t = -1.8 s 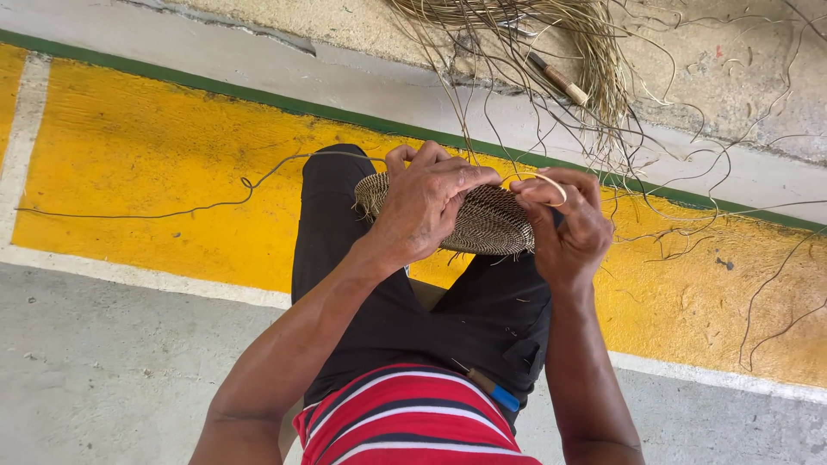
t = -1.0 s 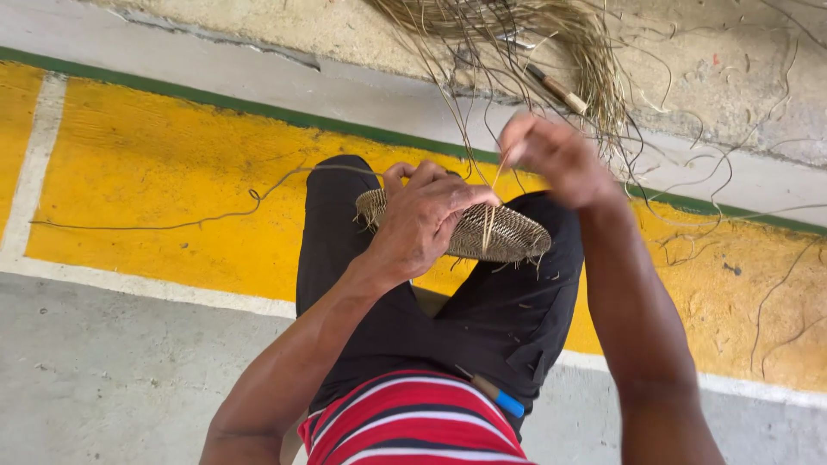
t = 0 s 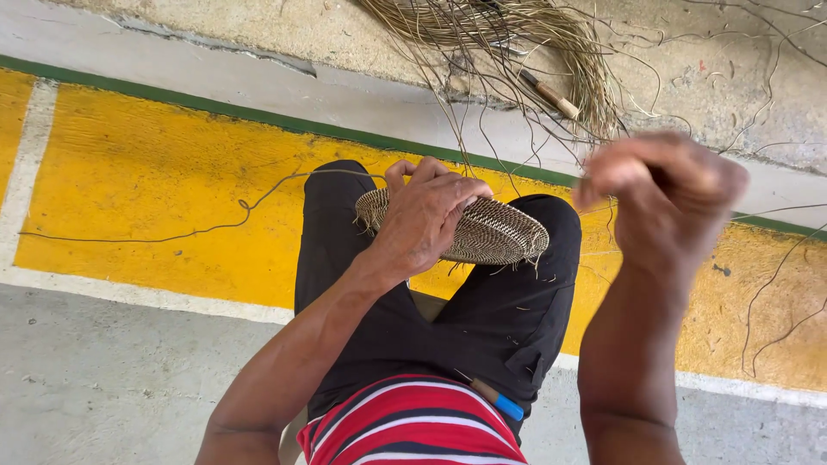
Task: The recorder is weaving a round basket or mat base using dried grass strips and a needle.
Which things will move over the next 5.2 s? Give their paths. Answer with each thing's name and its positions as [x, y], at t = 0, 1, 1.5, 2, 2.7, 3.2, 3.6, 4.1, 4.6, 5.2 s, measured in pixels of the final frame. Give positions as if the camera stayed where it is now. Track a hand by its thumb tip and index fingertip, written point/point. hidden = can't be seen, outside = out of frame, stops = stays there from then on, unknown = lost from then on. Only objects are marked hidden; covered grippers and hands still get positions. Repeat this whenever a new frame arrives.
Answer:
round woven basket base: [457, 229] [457, 227] [467, 232] [473, 234] [459, 235] [460, 234] [461, 238] [476, 238] [476, 241] [475, 245]
pale grass weaving strip: [536, 203] [491, 221] [490, 178] [476, 159] [518, 173] [501, 210] [487, 216] [478, 234] [480, 172] [462, 192]
left hand: [473, 206]/[489, 195] [471, 208]/[491, 194] [471, 208]/[491, 198] [472, 205]/[488, 199] [455, 206]/[479, 192] [466, 207]/[486, 191] [466, 212]/[488, 196] [466, 224]/[488, 213] [463, 218]/[482, 210] [461, 224]/[480, 217]
right hand: [609, 144]/[594, 148] [515, 184]/[508, 177] [511, 153]/[504, 119] [465, 115]/[490, 132] [494, 207]/[502, 200] [483, 216]/[486, 205] [484, 223]/[490, 213] [568, 72]/[562, 80] [541, 100]/[539, 92] [464, 157]/[489, 179]

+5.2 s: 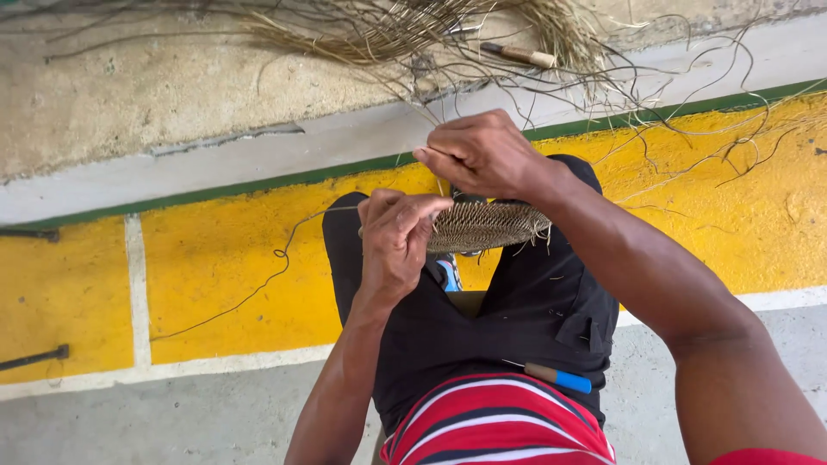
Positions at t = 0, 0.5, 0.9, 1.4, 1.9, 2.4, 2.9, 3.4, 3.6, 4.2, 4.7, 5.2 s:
round woven basket base: [456, 226] [446, 232] [449, 247] [455, 250] [453, 247] [444, 250] [440, 249] [441, 243] [449, 241] [457, 245] [464, 243] [456, 241]
pale grass weaving strip: [437, 181] [438, 174] [486, 196] [513, 202] [466, 212] [494, 217] [466, 236] [461, 231] [455, 222] [458, 219] [449, 231] [458, 216]
left hand: [438, 211]/[450, 200] [423, 229]/[419, 213] [450, 280]/[440, 265] [443, 299]/[438, 264] [430, 261]/[431, 246] [427, 268]/[420, 248] [439, 254]/[414, 247] [443, 257]/[421, 252] [449, 262]/[428, 240] [454, 273]/[444, 258] [446, 261]/[452, 251] [464, 256]/[468, 237]
right hand: [425, 149]/[459, 159] [473, 225]/[468, 203] [505, 269]/[492, 254] [492, 289]/[481, 257] [489, 274]/[474, 259] [476, 269]/[460, 253] [471, 264]/[457, 248] [471, 258]/[455, 242] [473, 262]/[459, 244] [491, 267]/[487, 249] [495, 269]/[487, 256] [494, 240]/[491, 219]

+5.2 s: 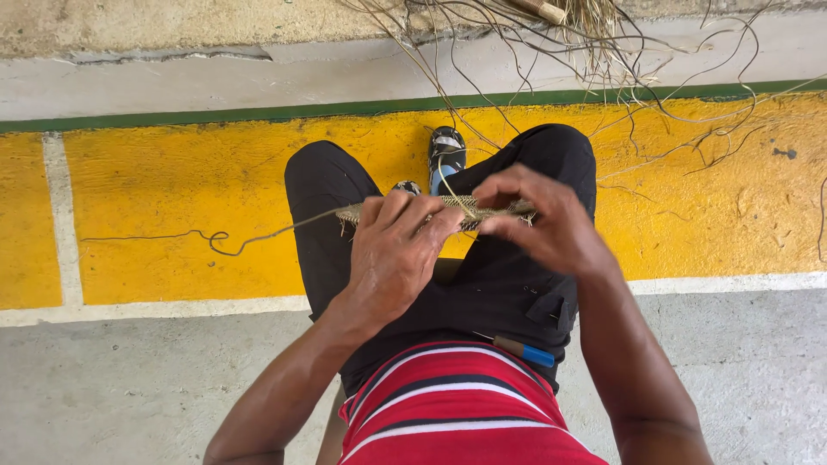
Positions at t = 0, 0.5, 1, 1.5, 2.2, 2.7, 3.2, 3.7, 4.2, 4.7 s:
round woven basket base: [443, 213] [442, 198] [440, 189] [438, 190] [450, 198] [447, 209] [447, 214] [447, 207] [441, 205] [433, 202]
pale grass weaving strip: [447, 185] [468, 137] [498, 163] [505, 155] [470, 203] [499, 157] [488, 164] [473, 152] [466, 163] [498, 206]
left hand: [450, 231]/[457, 211] [451, 196]/[455, 176] [444, 177]/[474, 152] [445, 172]/[469, 148] [437, 207]/[473, 184] [449, 235]/[453, 213] [445, 214]/[444, 204] [468, 212]/[446, 207] [451, 207]/[456, 188] [449, 191]/[470, 167]
right hand: [484, 216]/[484, 192] [474, 165]/[480, 180] [482, 211]/[488, 191] [481, 175]/[490, 168] [463, 164]/[453, 153] [490, 232]/[486, 217] [483, 230]/[479, 215] [486, 209]/[485, 195] [465, 163]/[465, 168] [531, 257]/[517, 244]

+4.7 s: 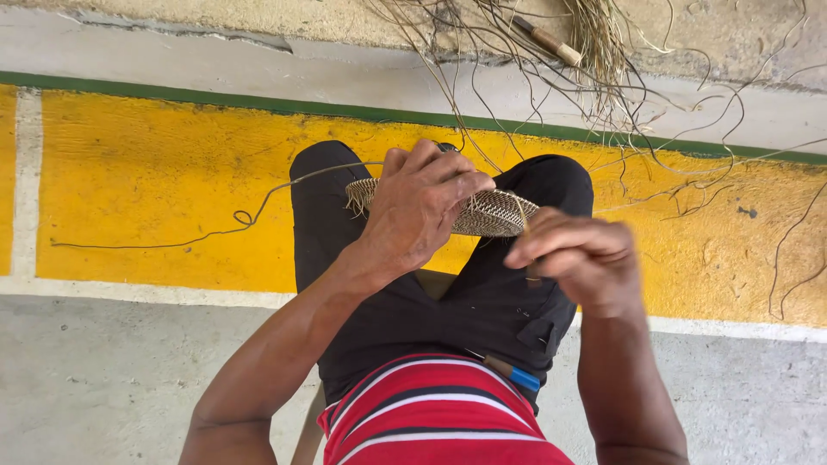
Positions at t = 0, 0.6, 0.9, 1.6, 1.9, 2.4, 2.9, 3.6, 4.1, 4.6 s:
round woven basket base: [452, 208] [452, 209] [449, 207] [470, 216] [472, 212] [458, 210] [454, 212] [454, 213] [465, 219] [466, 212]
pale grass weaving strip: [522, 217] [522, 191] [503, 201] [470, 176] [486, 148] [502, 200] [510, 189] [495, 205] [482, 226] [480, 189]
left hand: [468, 200]/[493, 179] [466, 201]/[488, 182] [467, 206]/[486, 187] [469, 206]/[478, 186] [466, 208]/[475, 194] [458, 203]/[488, 183] [463, 202]/[484, 183] [466, 206]/[488, 184] [454, 218]/[489, 205] [466, 207]/[472, 191]
right hand: [550, 269]/[535, 255] [494, 205]/[506, 200] [484, 206]/[485, 196] [492, 176]/[480, 153] [484, 161]/[488, 184] [504, 239]/[510, 221] [495, 205]/[506, 198] [489, 208]/[485, 199] [479, 205]/[471, 196] [474, 177]/[471, 166]

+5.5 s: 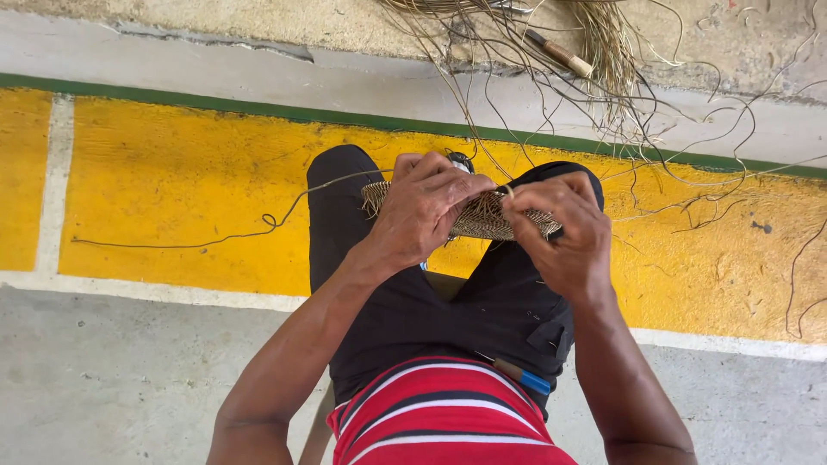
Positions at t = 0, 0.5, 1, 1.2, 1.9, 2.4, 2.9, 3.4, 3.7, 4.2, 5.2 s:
round woven basket base: [464, 212] [461, 211] [469, 211] [469, 208] [467, 212] [463, 214] [471, 226] [475, 225] [471, 220] [462, 214] [462, 211]
pale grass weaving strip: [509, 192] [507, 190] [487, 210] [487, 205] [492, 178] [538, 226] [497, 285] [505, 267] [513, 216] [530, 241] [525, 198]
left hand: [472, 202]/[494, 182] [471, 201]/[493, 182] [470, 208]/[496, 188] [472, 206]/[494, 192] [472, 209]/[480, 193] [474, 216]/[503, 194] [478, 250]/[480, 238] [485, 246]/[491, 228] [477, 222]/[498, 207] [482, 216]/[511, 198] [479, 211]/[515, 189]
right hand: [509, 212]/[515, 207] [495, 200]/[504, 196] [487, 191]/[479, 181] [526, 97]/[523, 103] [485, 137]/[524, 160] [510, 227]/[512, 198] [503, 268]/[503, 252] [508, 253]/[513, 228] [510, 204]/[516, 211] [540, 234]/[520, 222] [521, 216]/[540, 210]

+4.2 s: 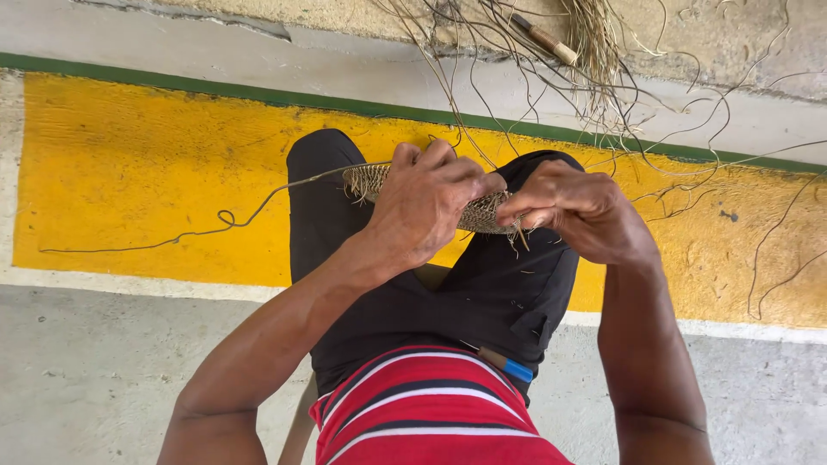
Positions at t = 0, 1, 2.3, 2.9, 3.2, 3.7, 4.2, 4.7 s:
pale grass weaving strip: [518, 229] [515, 184] [492, 185] [496, 178] [499, 175] [490, 201] [485, 176] [492, 190]
left hand: [469, 202]/[500, 184] [467, 197]/[504, 175] [478, 194]/[484, 182] [459, 190]/[490, 171] [462, 188]/[494, 169] [471, 203]/[501, 196] [481, 186]/[482, 177] [471, 188]/[484, 174]
right hand: [529, 222]/[509, 208] [510, 203]/[529, 197] [504, 162]/[499, 180] [495, 206]/[505, 193] [501, 196]/[507, 187] [494, 179]/[478, 164] [496, 170]/[482, 172] [510, 177]/[500, 176]

